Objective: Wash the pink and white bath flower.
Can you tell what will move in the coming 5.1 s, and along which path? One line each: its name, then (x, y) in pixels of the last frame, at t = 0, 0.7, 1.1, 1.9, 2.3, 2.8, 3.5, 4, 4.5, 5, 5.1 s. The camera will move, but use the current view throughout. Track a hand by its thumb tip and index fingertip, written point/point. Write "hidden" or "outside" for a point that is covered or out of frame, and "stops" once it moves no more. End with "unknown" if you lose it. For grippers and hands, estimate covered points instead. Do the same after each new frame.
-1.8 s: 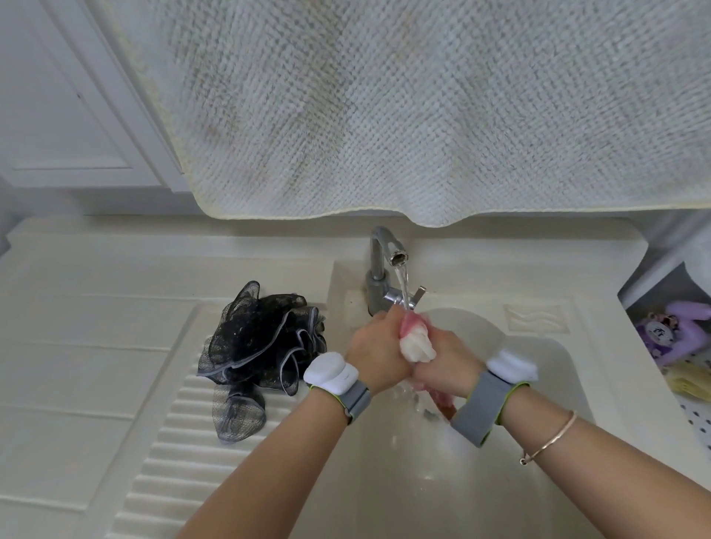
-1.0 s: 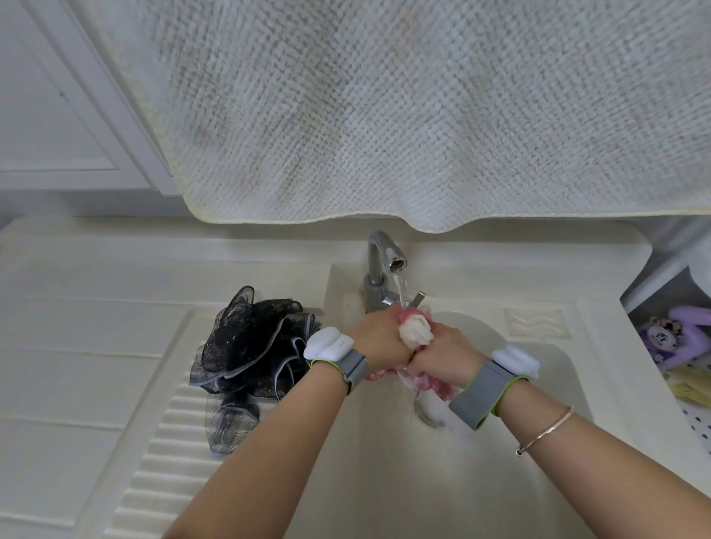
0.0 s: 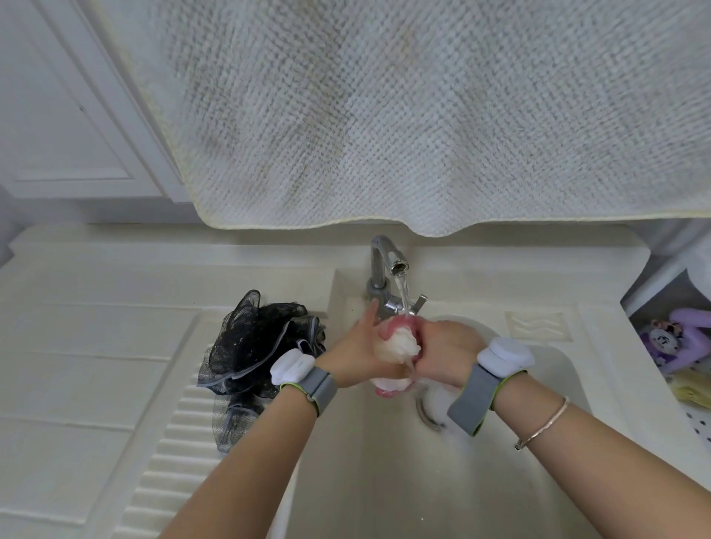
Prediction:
pink and white bath flower: (398, 349) (408, 357) (405, 360) (411, 347) (417, 354) (405, 343) (433, 368) (423, 407) (412, 377) stops
left hand: (412, 373)/(388, 299) (400, 365)/(407, 340) (413, 389)/(407, 341) (406, 363)/(408, 341) (412, 359)/(410, 343) (398, 370)/(403, 338) (441, 413)/(421, 343) (410, 411)/(434, 357) (403, 378)/(403, 372) (398, 382)/(405, 355) (397, 388)/(413, 344)
right hand: (406, 354)/(402, 325) (409, 347)/(415, 349) (410, 366)/(406, 349) (434, 341)/(428, 347) (416, 380)/(425, 374) (403, 368)/(406, 350) (410, 391)/(412, 388) (388, 426)/(399, 429) (405, 392)/(408, 391) (403, 402)/(406, 380) (403, 410)/(401, 373)

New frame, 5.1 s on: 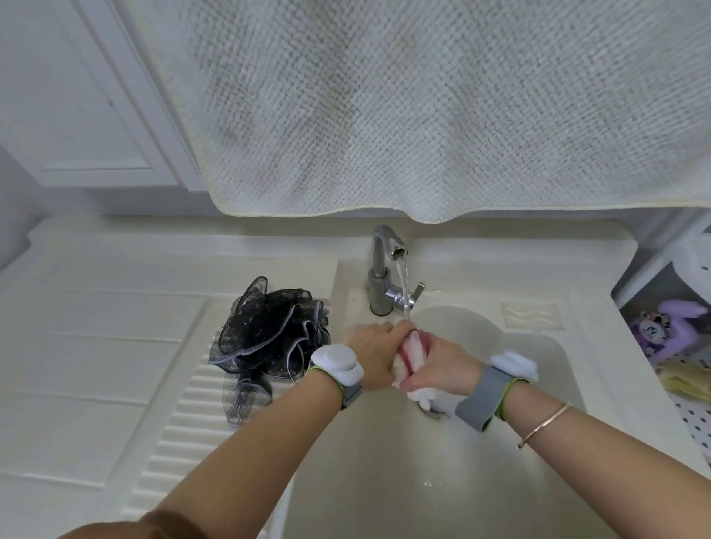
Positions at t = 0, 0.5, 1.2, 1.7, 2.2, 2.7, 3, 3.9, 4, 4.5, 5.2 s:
pink and white bath flower: (412, 358) (403, 350) (387, 337) (399, 334) (410, 351) (410, 326) (409, 331) (417, 352) (411, 349) (416, 331) (399, 334)
left hand: (395, 368)/(411, 327) (417, 344)/(413, 334) (388, 333)/(392, 339) (405, 323)/(404, 333) (420, 361)/(412, 338) (414, 343)/(394, 319) (404, 358)/(398, 341) (415, 364)/(407, 339) (411, 362)/(403, 344) (422, 353)/(409, 305) (417, 329)/(415, 329)
right hand: (401, 386)/(399, 354) (384, 381)/(391, 342) (424, 313)/(408, 325) (417, 321)/(411, 330) (390, 319)/(394, 308) (425, 304)/(419, 303) (426, 326)/(425, 297) (397, 311)/(395, 339) (404, 306)/(399, 333) (405, 316)/(411, 330) (420, 331)/(412, 330)

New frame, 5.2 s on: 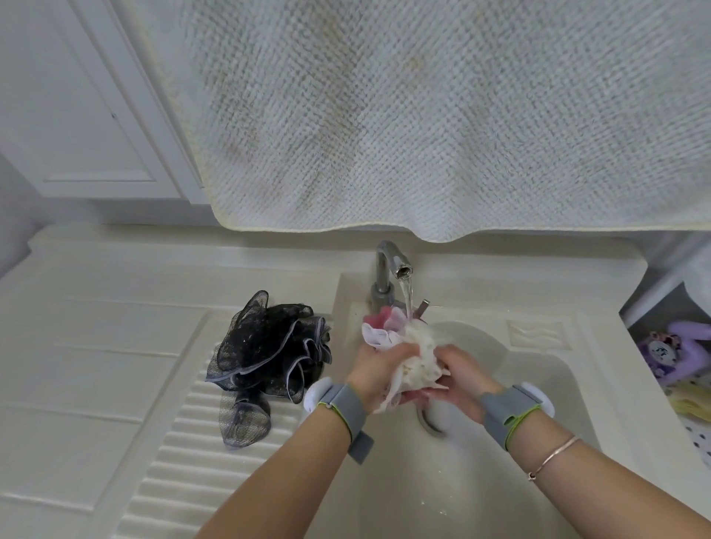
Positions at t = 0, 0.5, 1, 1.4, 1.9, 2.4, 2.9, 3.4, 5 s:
pink and white bath flower: (403, 353) (416, 341) (415, 355) (409, 357) (409, 356) (400, 368) (400, 372) (412, 374) (471, 374)
left hand: (421, 349)/(419, 349) (425, 363)/(407, 324) (427, 371)/(410, 343) (409, 325)/(426, 337) (400, 330)/(405, 343) (379, 333)/(390, 343) (384, 336)/(395, 344) (410, 338)/(407, 321) (481, 444)/(464, 370)
right hand: (424, 351)/(417, 349) (402, 314)/(397, 320) (408, 334)/(397, 342) (411, 328)/(404, 329) (410, 336)/(407, 346) (430, 318)/(423, 323) (412, 322)/(410, 310) (409, 420)/(408, 352) (451, 391)/(441, 382)

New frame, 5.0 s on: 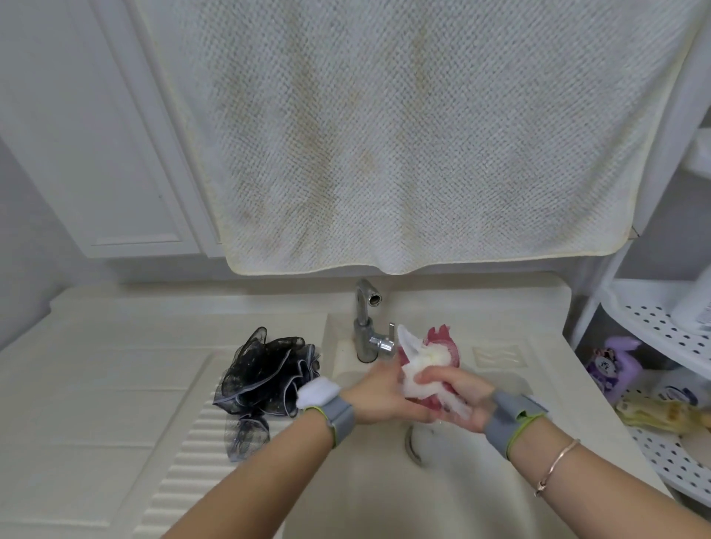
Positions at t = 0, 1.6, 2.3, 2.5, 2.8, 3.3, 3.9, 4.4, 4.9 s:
pink and white bath flower: (428, 369) (414, 358) (407, 349) (408, 360) (418, 372) (414, 375) (422, 383) (419, 334) (418, 341)
left hand: (437, 419)/(425, 371) (425, 386)/(406, 327) (391, 367)/(387, 380) (413, 394)/(413, 395) (404, 397)/(407, 400) (405, 401)/(403, 318) (414, 388)/(422, 346) (404, 343)/(414, 311) (402, 357)/(412, 320)
right hand: (413, 383)/(407, 379) (425, 372)/(420, 369) (409, 373)/(414, 370) (410, 384)/(409, 384) (404, 415)/(402, 402) (406, 401)/(418, 401) (415, 414)/(422, 398) (410, 344)/(411, 336) (414, 350)/(412, 337)

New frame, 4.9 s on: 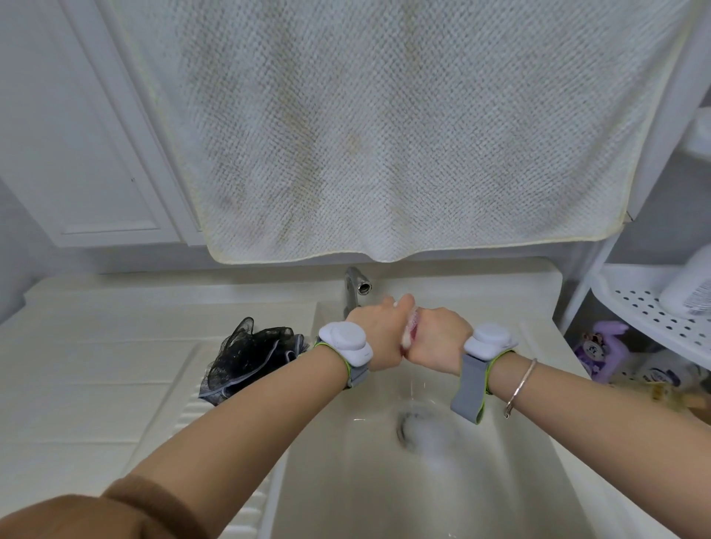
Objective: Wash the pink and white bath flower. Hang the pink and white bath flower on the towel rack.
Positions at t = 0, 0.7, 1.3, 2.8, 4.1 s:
pink and white bath flower: (409, 331) (388, 349) (396, 331) (390, 339) (18, 346)
left hand: (392, 348)/(402, 310) (397, 386)/(386, 372) (385, 370)/(386, 355) (348, 353)/(361, 307) outside
right hand: (405, 340)/(403, 327) (394, 362)/(389, 344) (420, 333)/(415, 330) (394, 354)/(385, 323) outside

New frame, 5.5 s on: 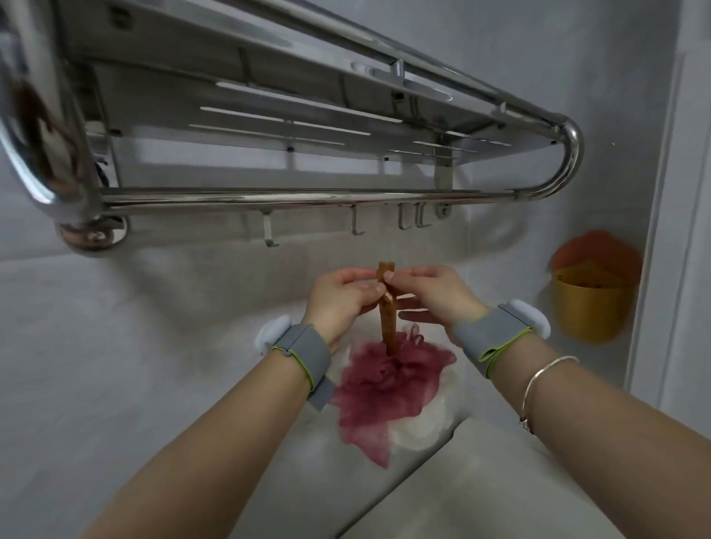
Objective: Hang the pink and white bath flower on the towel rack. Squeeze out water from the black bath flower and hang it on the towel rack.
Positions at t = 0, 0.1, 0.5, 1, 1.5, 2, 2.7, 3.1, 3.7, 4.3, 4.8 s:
pink and white bath flower: (394, 392) (384, 393) (374, 355) (363, 337) (393, 347) (393, 347) hidden hidden hidden hidden hidden
left hand: (382, 289)/(380, 275) (381, 290)/(376, 273) (359, 253)/(361, 253) (347, 247)/(352, 247) (446, 304)/(468, 301) outside unknown
right hand: (386, 277)/(384, 282) (384, 278)/(387, 285) (374, 250)/(374, 250) (357, 242)/(359, 244) (486, 356)/(490, 370) outside unknown

